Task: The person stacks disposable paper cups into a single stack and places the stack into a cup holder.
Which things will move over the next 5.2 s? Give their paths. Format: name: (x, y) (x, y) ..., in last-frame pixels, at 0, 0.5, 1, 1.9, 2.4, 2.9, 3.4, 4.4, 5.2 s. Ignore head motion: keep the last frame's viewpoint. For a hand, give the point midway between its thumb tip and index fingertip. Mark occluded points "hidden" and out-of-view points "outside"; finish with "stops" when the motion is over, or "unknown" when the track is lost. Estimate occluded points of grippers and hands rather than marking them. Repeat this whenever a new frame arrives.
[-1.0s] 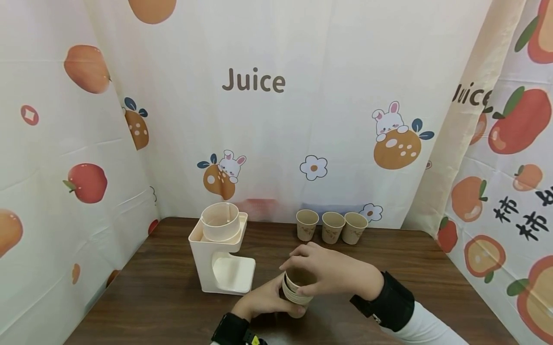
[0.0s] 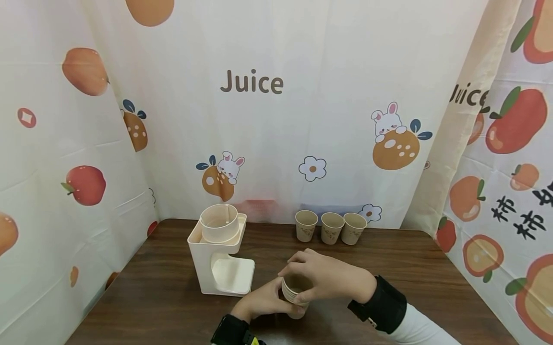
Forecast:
beige paper cup: (306, 226) (306, 226) (306, 226) (306, 226) (306, 226) (302, 226) (302, 226) (304, 236) (308, 246)
right hand: (288, 291) (287, 286) (298, 265) (305, 237) (303, 226) (299, 219) (296, 217) (296, 231) (299, 239)

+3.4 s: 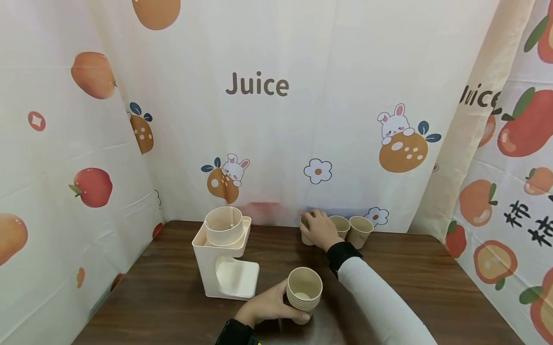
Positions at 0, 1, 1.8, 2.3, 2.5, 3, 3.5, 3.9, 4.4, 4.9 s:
beige paper cup: (308, 230) (309, 240) (313, 250) (313, 253) (314, 254) (316, 255) (318, 252) (322, 249) (327, 246) (316, 264)
right hand: (301, 220) (301, 234) (304, 243) (304, 245) (305, 246) (308, 249) (311, 244) (316, 240) (323, 240) (308, 263)

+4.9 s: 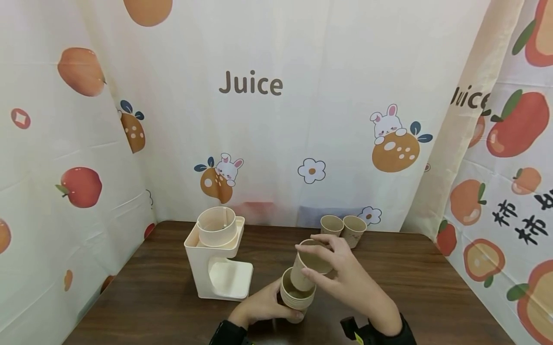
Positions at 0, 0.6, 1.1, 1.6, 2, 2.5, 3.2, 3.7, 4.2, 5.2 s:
beige paper cup: (308, 265) (299, 277) (297, 285) (296, 287) (297, 287) hidden hidden hidden hidden hidden
beige paper cup: (331, 227) (331, 227) (331, 227) (331, 227) (331, 227) (331, 227) (331, 227) (331, 227) (328, 230) (324, 236)
right hand: (301, 263) (289, 279) (286, 287) (287, 289) (292, 283) (307, 268) (321, 251) (323, 243) (324, 227) (319, 226)

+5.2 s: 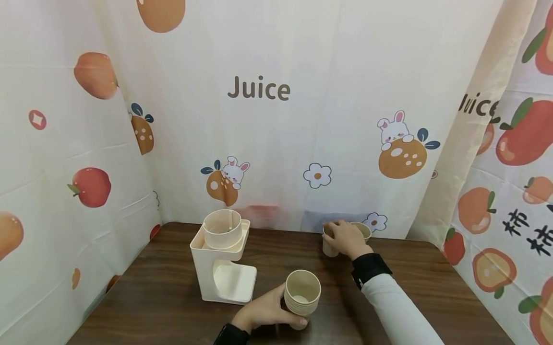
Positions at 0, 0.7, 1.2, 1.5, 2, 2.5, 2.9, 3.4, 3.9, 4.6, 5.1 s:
beige paper cup: (331, 241) (328, 252) (328, 263) (328, 269) (330, 274) (329, 268) (331, 255) (328, 255) (315, 266) (309, 278) (301, 287)
right hand: (324, 231) (320, 244) (320, 256) (320, 262) (321, 266) (322, 258) (329, 248) (330, 251) (315, 264) (300, 277) (291, 283)

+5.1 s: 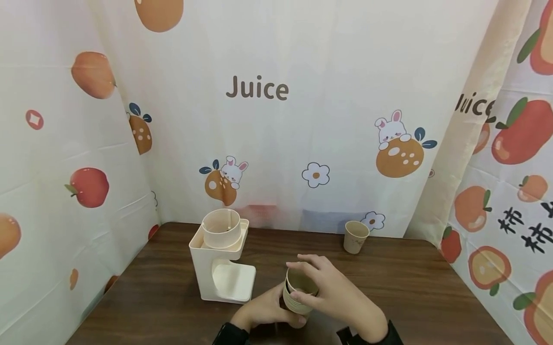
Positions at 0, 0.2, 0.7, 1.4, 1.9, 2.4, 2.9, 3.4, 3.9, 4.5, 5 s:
beige paper cup: (355, 237) (355, 237) (355, 237) (355, 237) (355, 237) (355, 237) (354, 236) (352, 236) (352, 241) (352, 249) (344, 259)
right hand: (291, 282) (290, 285) (289, 289) (319, 264) (332, 254) (342, 243) (352, 232) (349, 228) (345, 231) (344, 238) (336, 248)

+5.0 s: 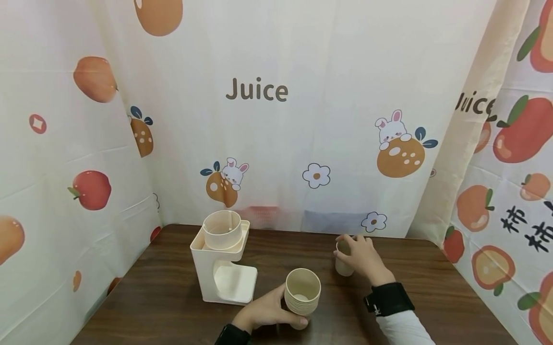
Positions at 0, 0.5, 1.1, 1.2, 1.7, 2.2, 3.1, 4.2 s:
beige paper cup: (344, 259) (340, 268) (339, 273) (340, 274) (342, 273) (338, 260) (310, 271) (302, 289)
right hand: (337, 248) (332, 259) (331, 265) (330, 266) (331, 262) (331, 251) (300, 270) (293, 287)

